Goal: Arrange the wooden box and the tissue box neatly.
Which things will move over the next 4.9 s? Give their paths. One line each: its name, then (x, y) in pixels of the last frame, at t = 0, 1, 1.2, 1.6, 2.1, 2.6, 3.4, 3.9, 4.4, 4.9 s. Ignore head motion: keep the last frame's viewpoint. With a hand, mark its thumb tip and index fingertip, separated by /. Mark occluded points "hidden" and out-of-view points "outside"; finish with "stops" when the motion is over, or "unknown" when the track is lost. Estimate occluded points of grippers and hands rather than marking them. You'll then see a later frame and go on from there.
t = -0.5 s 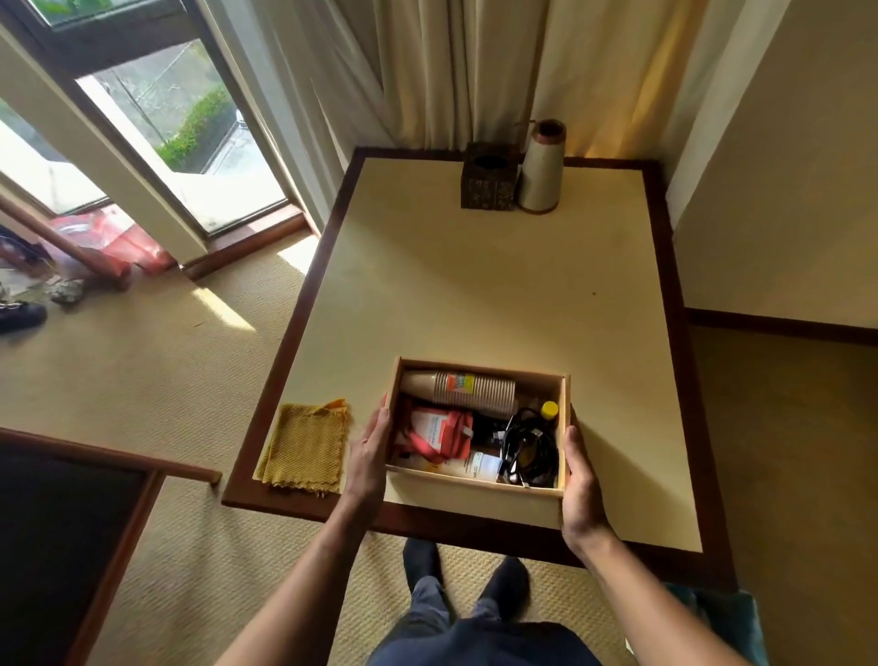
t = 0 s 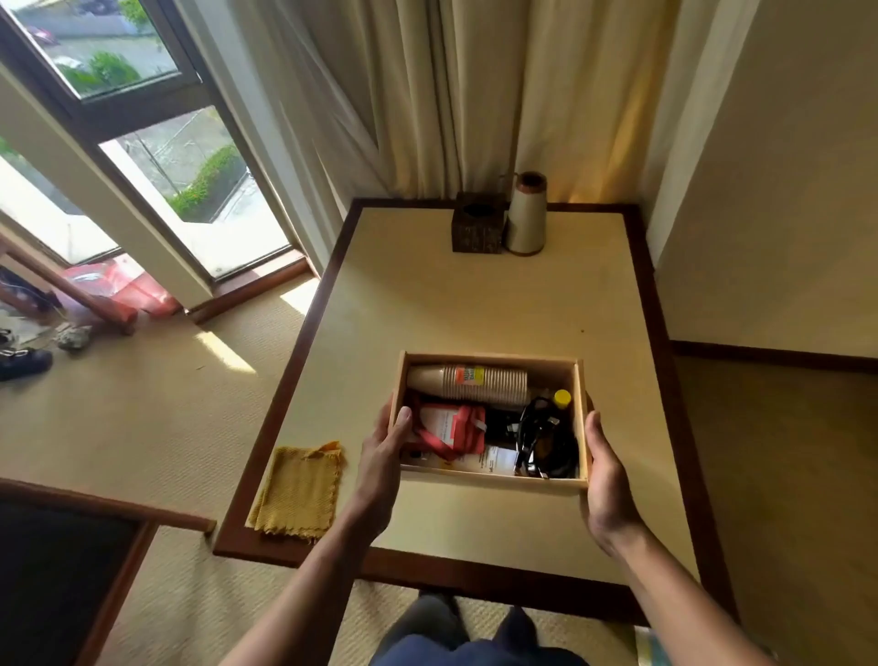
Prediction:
wooden box of supplies: (491, 420) (565, 282) (561, 281) (561, 281) (561, 281) (561, 281) (567, 277) (576, 218) stops
dark patterned tissue box: (479, 224) (479, 224) (479, 224) (479, 224) (455, 226) (414, 241) stops
cream conical vase with brown rim: (527, 214) (527, 214) (527, 214) (529, 211) (518, 220) (463, 234) (467, 236) stops
left hand: (410, 411)/(417, 393) (513, 270)/(511, 262) (497, 241)/(497, 263) (510, 232)/(465, 200) (484, 243)/(439, 207) (441, 263)/(390, 223) (503, 268)/(507, 259) (522, 213)/(523, 209) (527, 206)/(526, 216) (490, 224)/(456, 202)
right hand: (600, 412)/(576, 399) (641, 266)/(632, 266) (631, 241)/(633, 239) (526, 206)/(555, 173) (501, 205)/(525, 181) (444, 225)/(471, 197) (630, 292)/(643, 280) (638, 211)/(638, 211) (637, 205)/(642, 201) (516, 221)/(522, 205)

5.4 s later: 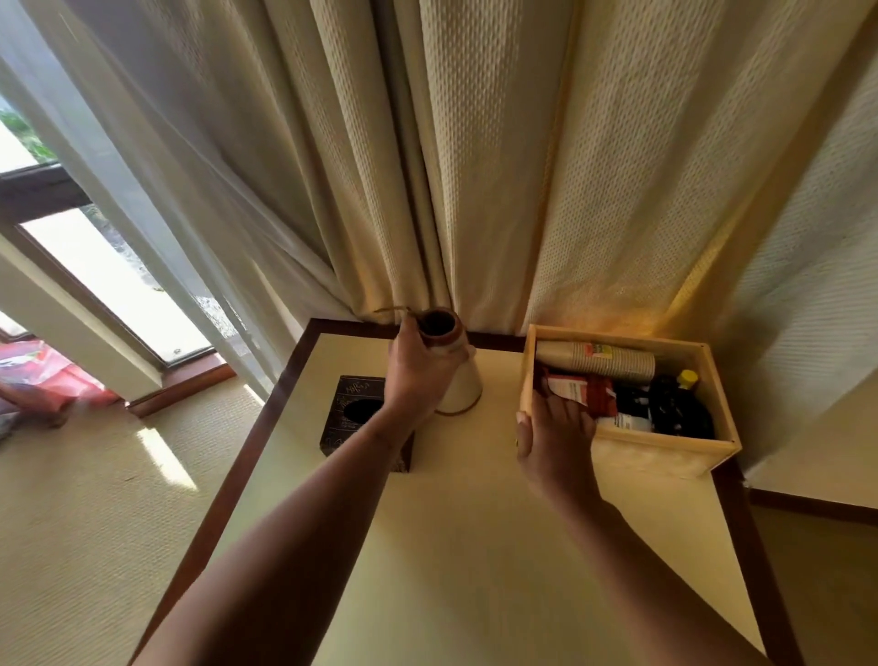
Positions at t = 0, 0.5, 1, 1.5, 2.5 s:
dark patterned tissue box: (362, 419) (362, 419) (382, 421) (473, 393) (480, 396)
cream conical vase with brown rim: (450, 363) (402, 342) (396, 345) (396, 345) (396, 370)
left hand: (471, 353)/(439, 325) (420, 335)/(388, 313) (423, 440)/(363, 387) (503, 401)/(456, 359) (411, 363)/(389, 332)
right hand: (529, 417)/(535, 403) (527, 421)/(536, 405) (557, 410)/(580, 375) (557, 412)/(575, 379) (557, 411)/(573, 381)

